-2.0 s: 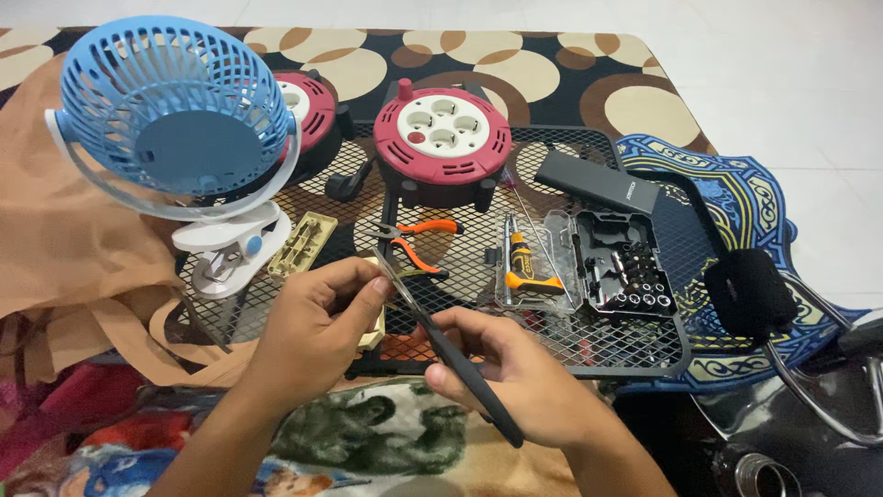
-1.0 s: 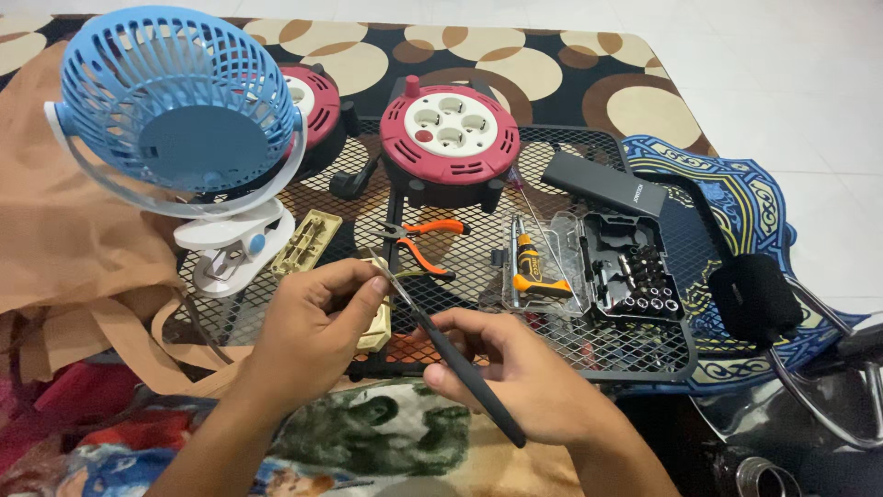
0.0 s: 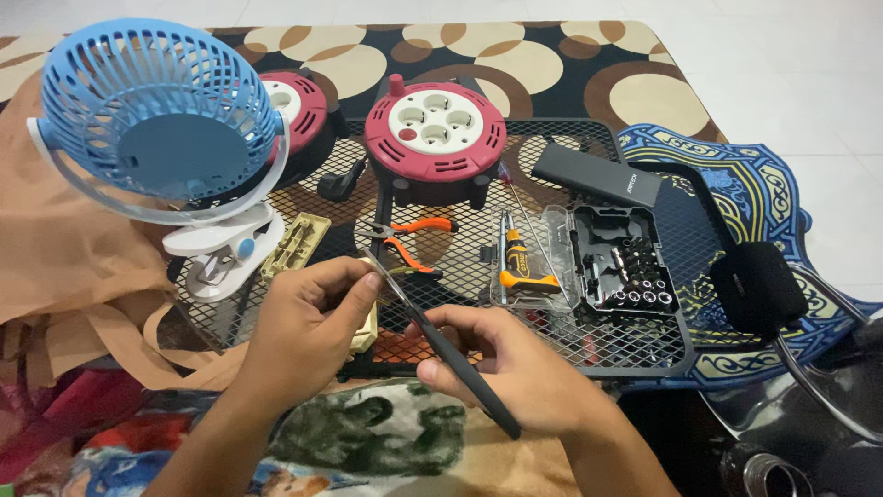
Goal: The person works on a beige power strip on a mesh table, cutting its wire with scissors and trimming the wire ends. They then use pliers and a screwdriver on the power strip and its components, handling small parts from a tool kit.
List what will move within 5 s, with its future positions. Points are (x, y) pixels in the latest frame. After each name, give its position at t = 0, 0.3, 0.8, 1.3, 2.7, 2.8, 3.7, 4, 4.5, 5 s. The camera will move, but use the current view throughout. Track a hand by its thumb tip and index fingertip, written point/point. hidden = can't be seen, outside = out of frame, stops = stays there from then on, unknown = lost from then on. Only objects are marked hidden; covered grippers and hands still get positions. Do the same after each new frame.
black-handled scissors: (430, 333) (425, 329) (410, 330) (424, 289) (421, 325) stops
thin yellow-green wire: (395, 272) (391, 269) (380, 268) (345, 273) (353, 275) (353, 275) (351, 270) (351, 268) (330, 264) (297, 269)
left hand: (377, 282)/(386, 293) (374, 282)/(383, 293) (359, 281)/(372, 291) (330, 257)/(340, 264) (350, 283)/(365, 293) (351, 284)/(365, 293) (347, 275)/(358, 286) (339, 274)/(349, 289) (311, 274)/(319, 281) (281, 277)/(289, 287)
right hand: (418, 371)/(406, 344) (413, 368)/(401, 346) (403, 371)/(393, 351) (438, 329)/(454, 279) (357, 283)/(357, 269) (356, 283)/(357, 269) (310, 334)/(295, 306) (236, 475)/(214, 433) (329, 322)/(343, 275) (366, 289)/(378, 246)

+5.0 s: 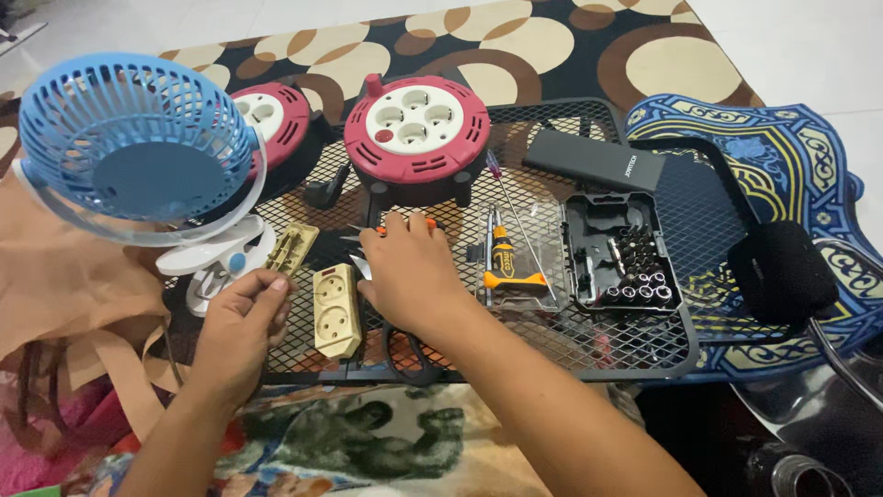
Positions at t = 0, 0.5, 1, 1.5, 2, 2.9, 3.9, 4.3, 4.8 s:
orange-handled pliers: (386, 231) (381, 237) (399, 225) (412, 220) (353, 246) (332, 256) (329, 254) (330, 257) (336, 260)
thin yellow-green wire: (298, 275) (322, 268) (336, 267) (349, 250) (349, 251) (356, 257) (357, 254) (353, 252) (350, 256)
left hand: (283, 284)/(292, 293) (303, 281)/(313, 289) (323, 271)/(334, 278) (333, 245)/(346, 257) (330, 251)/(346, 255) (348, 256)/(362, 267) (349, 255)/(361, 267) (348, 258)/(367, 269) (338, 262)/(358, 274)
right hand: (365, 291)/(376, 246) (392, 258)/(397, 220) (416, 240)/(427, 210) (432, 233)/(436, 212) (389, 258)/(402, 243) (374, 274)/(385, 255) (376, 276)/(393, 261) stops

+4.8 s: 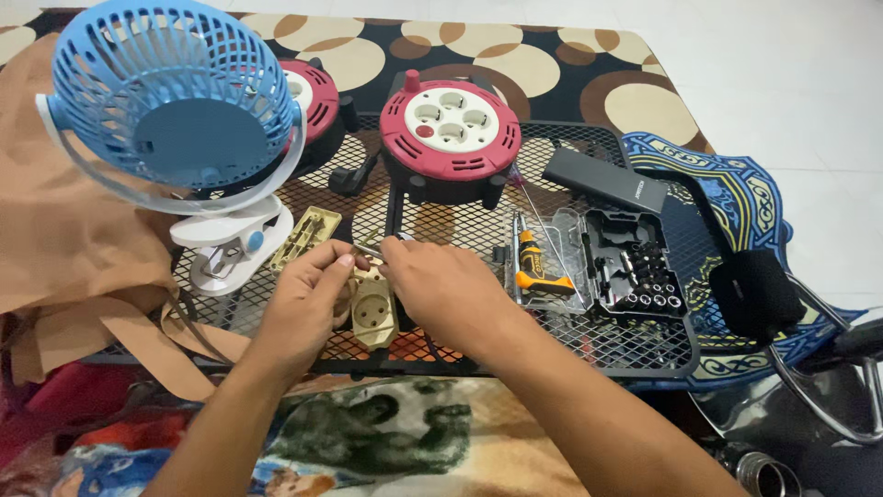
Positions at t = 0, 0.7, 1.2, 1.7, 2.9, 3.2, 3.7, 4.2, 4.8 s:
orange-handled pliers: (375, 254) (353, 248) (368, 252) (354, 280) (370, 260) (373, 260) (399, 253) (383, 266) (368, 267)
thin yellow-green wire: (362, 253) (341, 240) (350, 243) (336, 247) (351, 249) (354, 250) (367, 242) (366, 244) (358, 248)
left hand: (347, 257)/(366, 271) (332, 252)/(346, 265) (340, 256)/(361, 270) (308, 262)/(324, 282) (339, 271)/(362, 276) (341, 272)/(365, 278) (344, 265)/(360, 278) (343, 269)/(359, 280) (334, 266)/(353, 288)
right hand: (388, 275)/(402, 264) (355, 257)/(373, 266) (365, 262)/(383, 268) (341, 279)/(353, 309) (368, 271)/(386, 278) (372, 273)/(391, 283) (397, 269)/(411, 274) (377, 281)/(398, 289) (367, 285)/(389, 287)

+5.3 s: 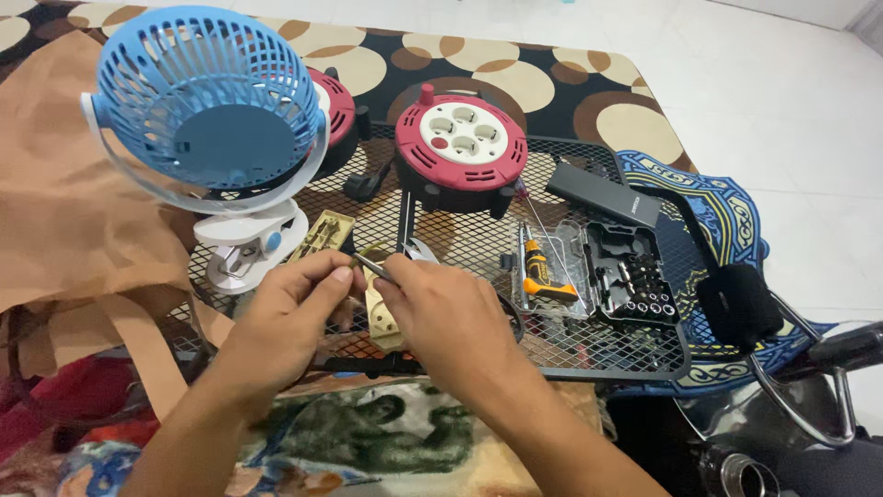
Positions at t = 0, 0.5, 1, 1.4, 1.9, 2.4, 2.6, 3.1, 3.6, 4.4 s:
orange-handled pliers: (377, 268) (383, 265) (381, 267) (388, 267) (398, 256) (649, 181) (548, 203) (517, 225) (496, 248) (436, 291)
thin yellow-green wire: (363, 253) (369, 254) (368, 255) (375, 257) (379, 246) (272, 323) (277, 280) (333, 335) (366, 338) (397, 291)
left hand: (348, 274)/(364, 288) (353, 270)/(372, 289) (357, 267)/(376, 289) (369, 265)/(384, 288) (374, 252)/(395, 274) (269, 302)/(293, 298) (278, 293)/(299, 278) (320, 305)/(322, 270) (349, 303)/(347, 265) (389, 287)/(388, 299)
right hand: (378, 285)/(400, 291) (385, 284)/(410, 288) (385, 290)/(405, 287) (390, 286)/(411, 285) (399, 269)/(412, 273) (599, 181)/(594, 202) (548, 221)/(549, 243) (507, 235)/(511, 260) (484, 261)/(490, 280) (440, 312)/(455, 306)

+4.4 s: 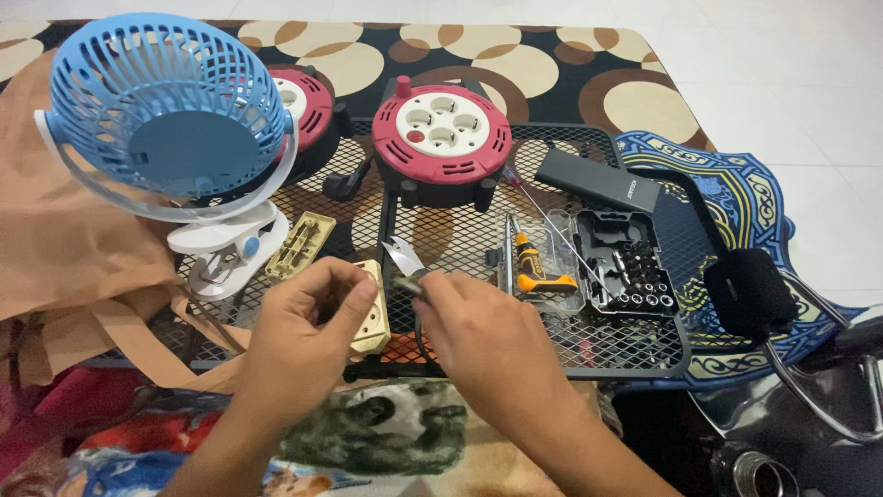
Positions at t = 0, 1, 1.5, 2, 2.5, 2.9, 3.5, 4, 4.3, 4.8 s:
orange-handled pliers: (411, 287) (421, 262) (421, 262) (421, 262) (421, 262) (421, 262) (421, 262) (421, 262) (421, 262) (426, 267)
thin yellow-green wire: (379, 289) (342, 272) (379, 295) (393, 292) (390, 295) (380, 293) (375, 289) (403, 273) (403, 270) (369, 242)
left hand: (369, 285)/(371, 296) (318, 271)/(327, 281) (354, 303)/(341, 261) (372, 298)/(383, 282) (379, 287)/(383, 291) (365, 281)/(377, 284) (351, 271)/(350, 237) (368, 265)/(368, 219) (384, 282)/(383, 272) (363, 253)/(368, 247)
right hand: (421, 309)/(439, 302) (373, 305)/(387, 254) (401, 294)/(405, 283) (412, 309)/(416, 295) (402, 306)/(408, 297) (390, 304)/(400, 299) (402, 291)/(392, 285) (426, 295)/(418, 283) (435, 285)/(439, 272) (422, 296)/(444, 260)

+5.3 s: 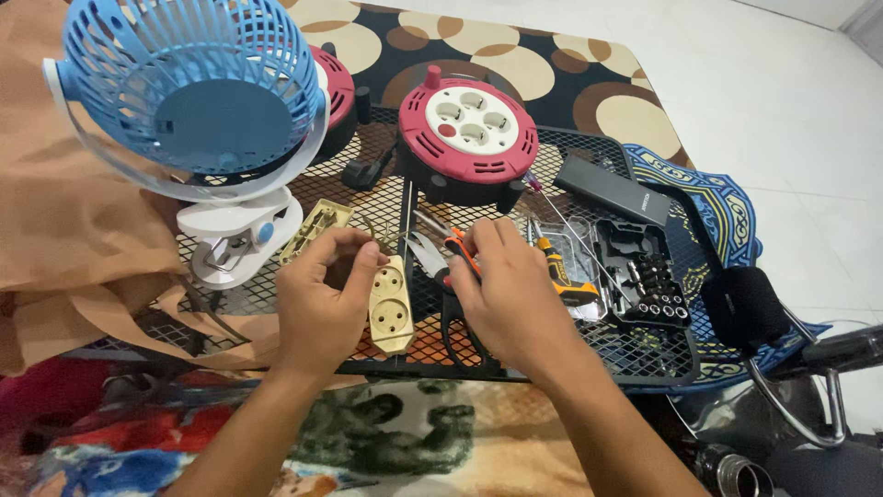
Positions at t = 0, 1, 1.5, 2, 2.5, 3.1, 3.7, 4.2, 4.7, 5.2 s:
orange-handled pliers: (459, 244) (430, 282) (441, 272) (437, 283) (414, 274) (496, 277) (616, 269) (607, 264) (587, 251) (507, 281)
thin yellow-green wire: (373, 232) (378, 232) (405, 250) (397, 263) (387, 281) (378, 278) (381, 251) (380, 245) (362, 243) (370, 248)
left hand: (373, 247)/(374, 244) (384, 248)/(379, 250) (394, 256)/(393, 249) (386, 265)/(385, 269) (369, 257)/(377, 270) (363, 242)/(362, 236) (383, 272)/(364, 257) (369, 266)/(360, 262) (359, 267)/(356, 262) (364, 263)/(363, 258)
right hand: (453, 266)/(470, 254) (436, 293)/(448, 291) (439, 287)/(459, 274) (429, 289)/(434, 273) (411, 276)/(416, 270) (497, 283)/(495, 268) (595, 273)/(601, 262) (587, 269)/(594, 260) (593, 279)/(573, 243) (503, 285)/(499, 241)

